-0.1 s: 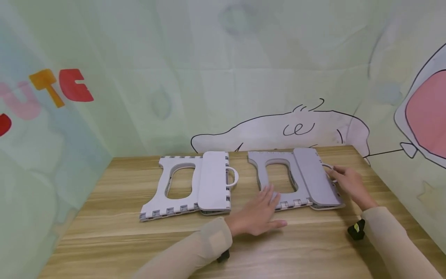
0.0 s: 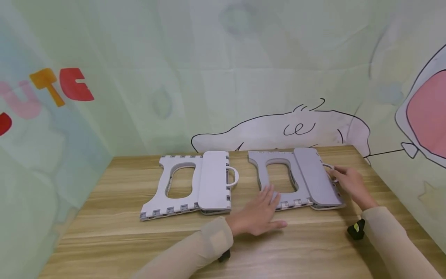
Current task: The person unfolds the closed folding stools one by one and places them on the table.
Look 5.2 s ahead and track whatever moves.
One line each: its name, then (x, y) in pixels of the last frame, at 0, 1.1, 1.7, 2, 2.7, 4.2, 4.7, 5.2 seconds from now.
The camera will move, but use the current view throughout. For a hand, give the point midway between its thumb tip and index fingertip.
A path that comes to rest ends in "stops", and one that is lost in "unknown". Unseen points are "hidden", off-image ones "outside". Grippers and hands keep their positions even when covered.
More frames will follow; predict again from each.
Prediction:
gray plastic folding stool: (296, 179) (296, 179) (297, 176) (297, 175) (296, 169) (290, 159) (288, 157) (284, 155)
right hand: (322, 168) (327, 169) (330, 162) (331, 159) (331, 149) (322, 132) (316, 127) (305, 123)

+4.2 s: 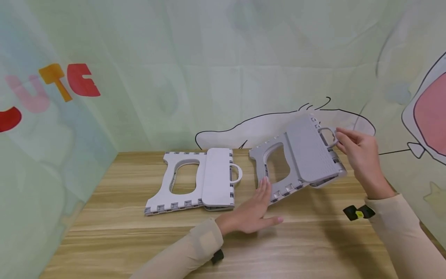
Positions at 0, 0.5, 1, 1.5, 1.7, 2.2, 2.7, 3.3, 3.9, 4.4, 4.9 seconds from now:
gray plastic folding stool: (295, 157) (293, 155) (288, 153) (283, 153) (281, 152) (275, 151) (269, 150) (263, 149) (257, 150) stops
left hand: (267, 197) (265, 197) (260, 193) (257, 192) (255, 191) (251, 189) (249, 188) (246, 188) (243, 188) (243, 186) (246, 182)
right hand: (327, 130) (321, 126) (310, 121) (299, 117) (295, 116) (278, 115) (268, 114) (256, 112) (245, 112) (240, 114) (240, 114)

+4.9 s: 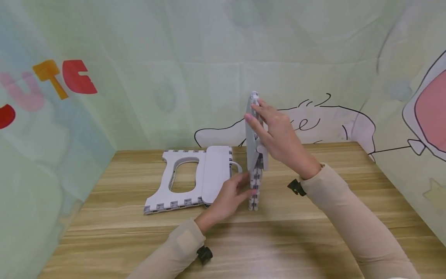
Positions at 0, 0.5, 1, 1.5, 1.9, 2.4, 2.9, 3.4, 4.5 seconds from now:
right hand: (240, 112) (241, 113) (259, 115) (258, 146) (255, 157) (249, 171) (245, 180) (246, 179) (257, 178)

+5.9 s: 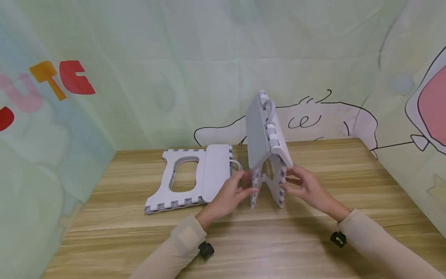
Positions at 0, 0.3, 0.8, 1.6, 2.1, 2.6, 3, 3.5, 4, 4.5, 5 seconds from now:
gray plastic folding stool: (267, 150) (269, 149) (270, 150) (272, 151) (274, 152) (276, 152) stops
left hand: (247, 181) (247, 181) (247, 181) (247, 182) (247, 182) (247, 183) (246, 183) (247, 183) (245, 184) (242, 175) (231, 151)
right hand: (271, 176) (274, 176) (278, 175) (283, 175) (286, 176) (289, 176) (290, 176) (292, 176) (292, 177) (296, 173) (306, 156)

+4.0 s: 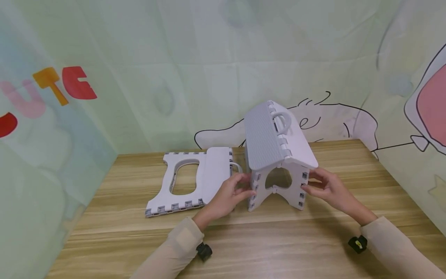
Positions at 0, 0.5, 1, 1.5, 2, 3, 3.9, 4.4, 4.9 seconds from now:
left hand: (244, 186) (241, 177) (230, 153) (242, 138) (256, 130) (262, 134) stops
right hand: (292, 178) (296, 174) (305, 158) (302, 138) (283, 129) (279, 128) (281, 129) stops

